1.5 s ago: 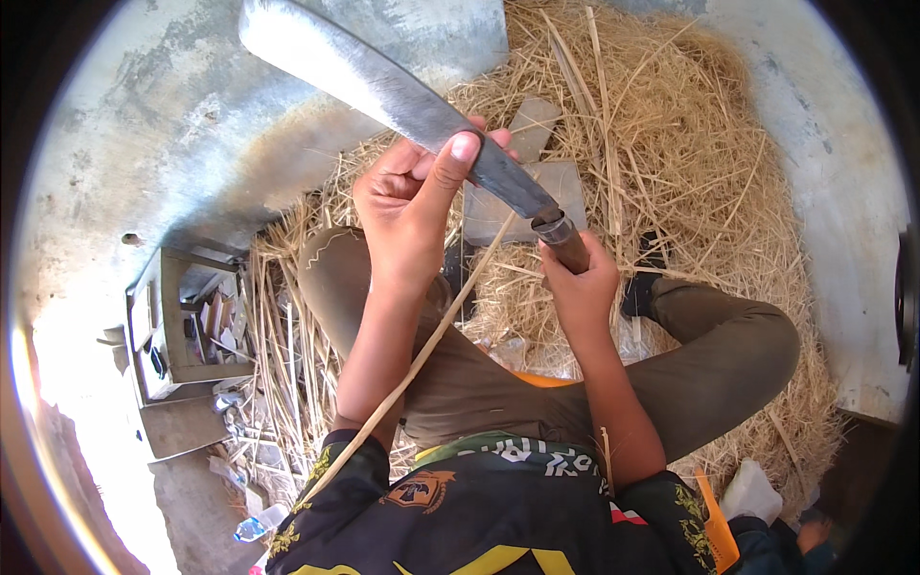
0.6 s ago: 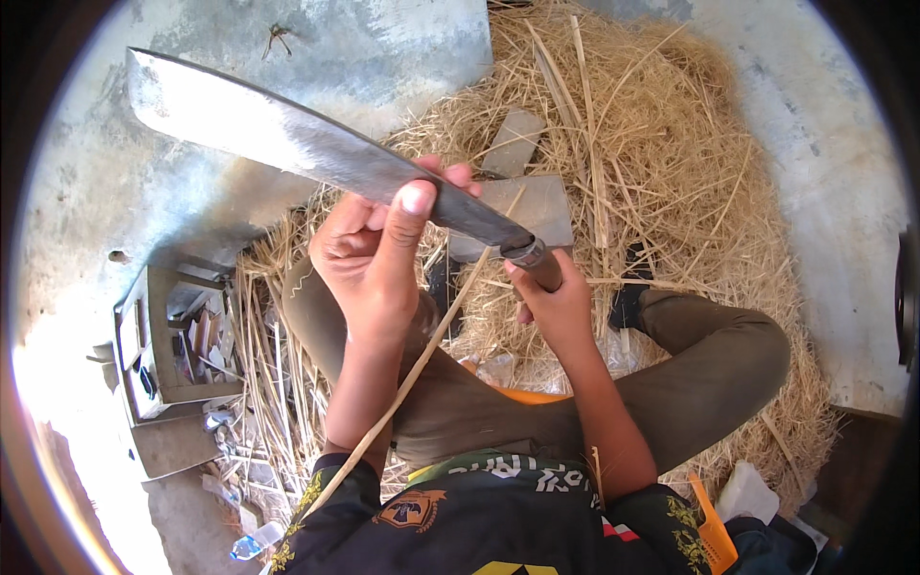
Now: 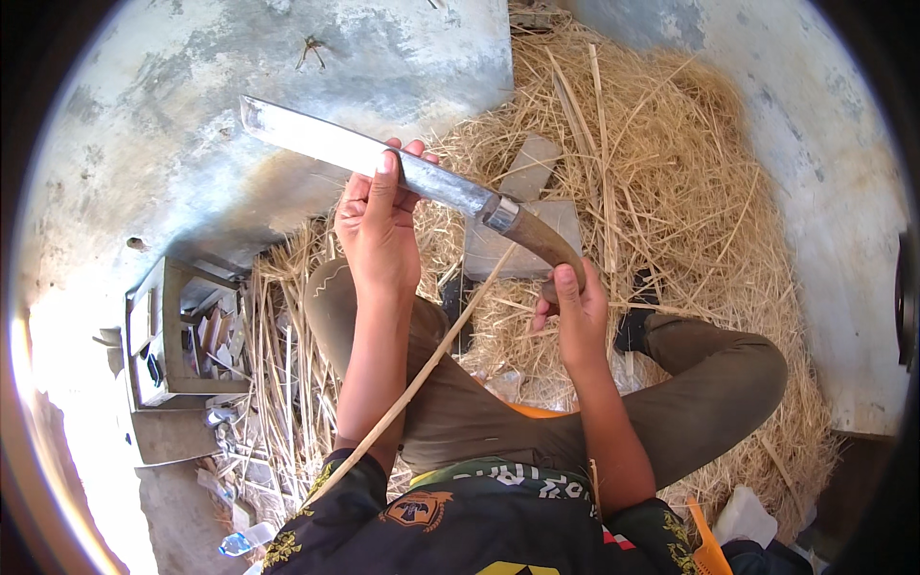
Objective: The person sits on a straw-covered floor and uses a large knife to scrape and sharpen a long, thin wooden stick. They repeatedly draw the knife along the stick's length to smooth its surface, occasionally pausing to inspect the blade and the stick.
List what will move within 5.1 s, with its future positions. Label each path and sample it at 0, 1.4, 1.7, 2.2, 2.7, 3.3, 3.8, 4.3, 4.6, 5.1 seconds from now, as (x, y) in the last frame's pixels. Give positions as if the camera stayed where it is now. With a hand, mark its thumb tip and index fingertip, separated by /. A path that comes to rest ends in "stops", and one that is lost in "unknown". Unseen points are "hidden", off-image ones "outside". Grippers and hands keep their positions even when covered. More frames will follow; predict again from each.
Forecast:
large knife with wooden handle: (424, 178) (452, 191) (454, 199) (449, 193) (470, 191) (496, 193) (515, 205) (508, 200) (496, 202) (505, 214)
left hand: (386, 160)/(395, 144) (444, 186)/(461, 166) (446, 187)/(460, 167) (451, 193)/(462, 172) (476, 194)/(486, 179) (508, 209)/(513, 202) (524, 224)/(536, 214) (519, 221)/(531, 215) (503, 206)/(516, 207) (505, 195)/(516, 197)
right hand: (564, 267)/(551, 274) (528, 303)/(525, 276) (524, 306)/(524, 267) (523, 305)/(524, 281) (538, 307)/(539, 285) (546, 290)/(519, 317) (564, 275)/(524, 355) (564, 278)/(531, 354) (562, 273)/(525, 353) (561, 273)/(524, 351)

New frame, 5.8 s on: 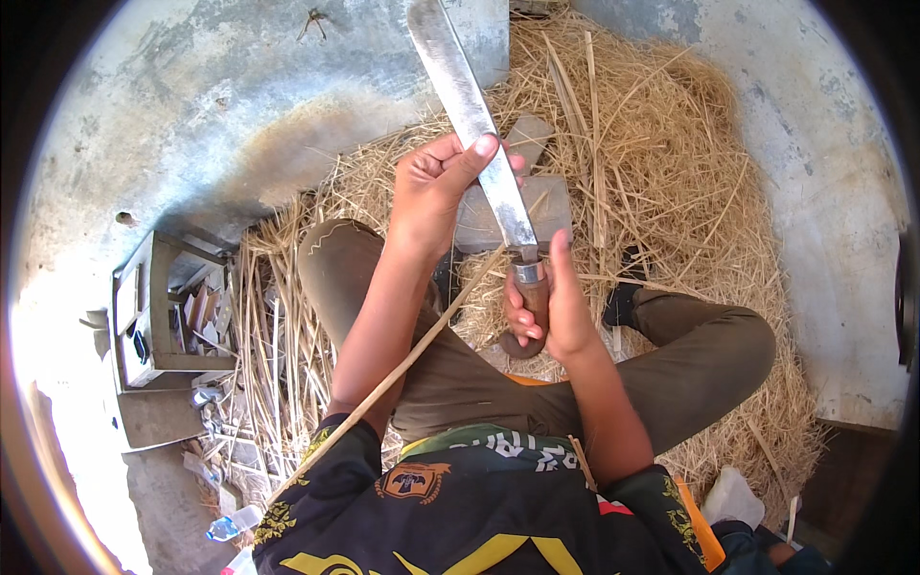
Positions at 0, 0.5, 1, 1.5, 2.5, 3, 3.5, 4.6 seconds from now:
large knife with wooden handle: (493, 167) (493, 162) (480, 150) (464, 154) (399, 334) (403, 348) (419, 287) (547, 147)
left hand: (490, 142)/(504, 146) (490, 146)/(501, 145) (481, 141)/(492, 139) (500, 207)/(515, 195) (435, 326)/(452, 329) (418, 351)/(430, 352) (472, 289)/(482, 289) (435, 232)/(451, 197)
right hand: (567, 231)/(524, 305) (576, 236)/(523, 307) (590, 236)/(514, 279) (585, 250)/(542, 279) (591, 283)/(567, 288) (596, 293)/(578, 301) (607, 273)/(582, 295) (585, 231)/(549, 309)

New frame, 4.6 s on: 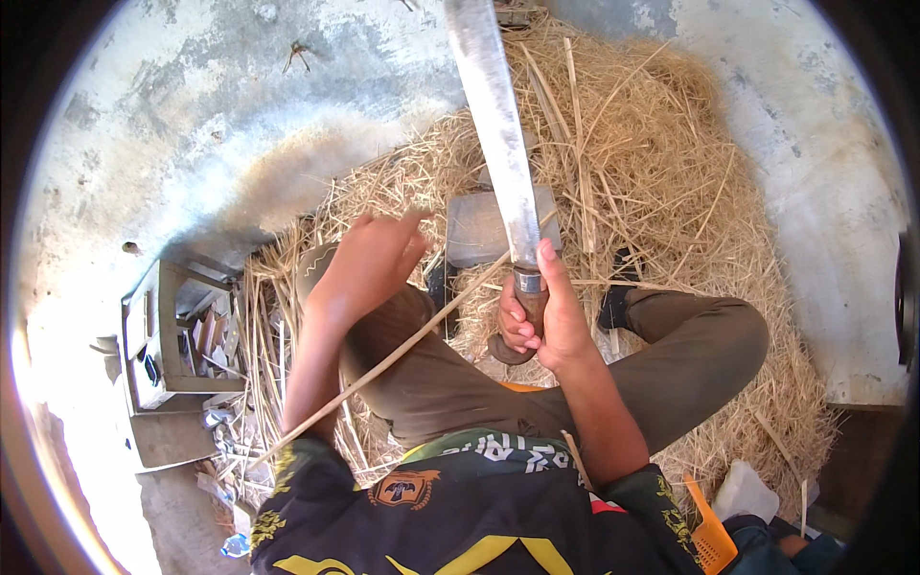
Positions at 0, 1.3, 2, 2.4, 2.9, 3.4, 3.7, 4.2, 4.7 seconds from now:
large knife with wooden handle: (507, 161) (506, 154) (418, 177) (465, 201) (453, 195) (461, 211) (441, 197) (429, 202) (463, 180)
long thin wooden stick: (385, 364) (370, 134) (374, 136) (356, 123) (357, 109) (357, 129) (342, 132) (316, 131) (309, 130)
left hand: (416, 251)/(429, 217) (300, 140)/(412, 156) (223, 144)/(334, 144) (228, 133)/(357, 127) (224, 99)/(326, 108) (206, 109)/(306, 113) (199, 118)/(295, 124) (195, 132)/(284, 128) (198, 128)/(281, 130)
right hand: (551, 238)/(524, 315) (523, 256)/(516, 304) (460, 259)/(466, 316) (484, 264)/(488, 318) (474, 252)/(479, 306) (476, 258)/(482, 307) (465, 259)/(477, 305) (463, 269)/(474, 316) (490, 246)/(493, 300)

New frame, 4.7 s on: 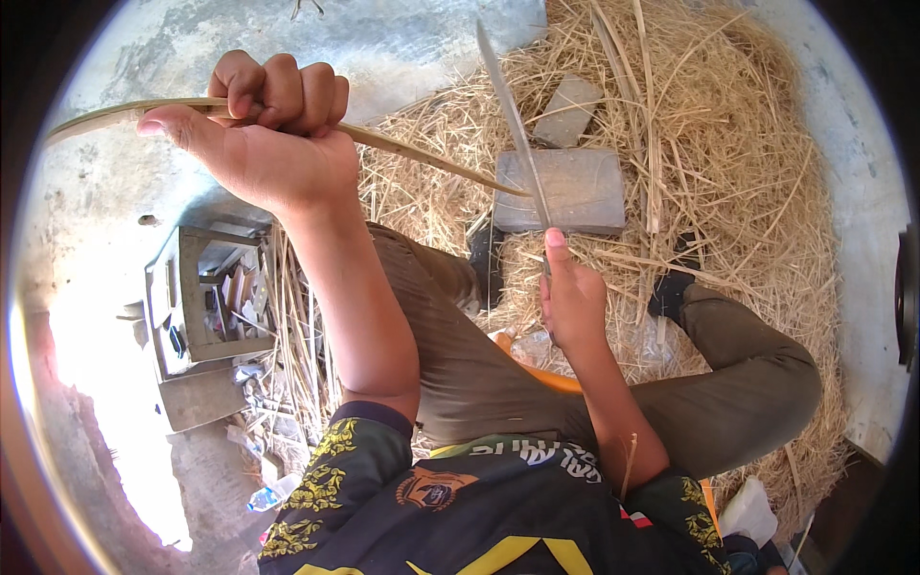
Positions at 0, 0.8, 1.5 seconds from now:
large knife with wooden handle: (523, 147) (492, 156) (467, 144)
left hand: (135, 141)/(253, 109) (136, 140)/(266, 105) (140, 137)/(271, 102)
right hand: (551, 236)/(547, 297) (532, 242)/(542, 303) (521, 248)/(537, 300)

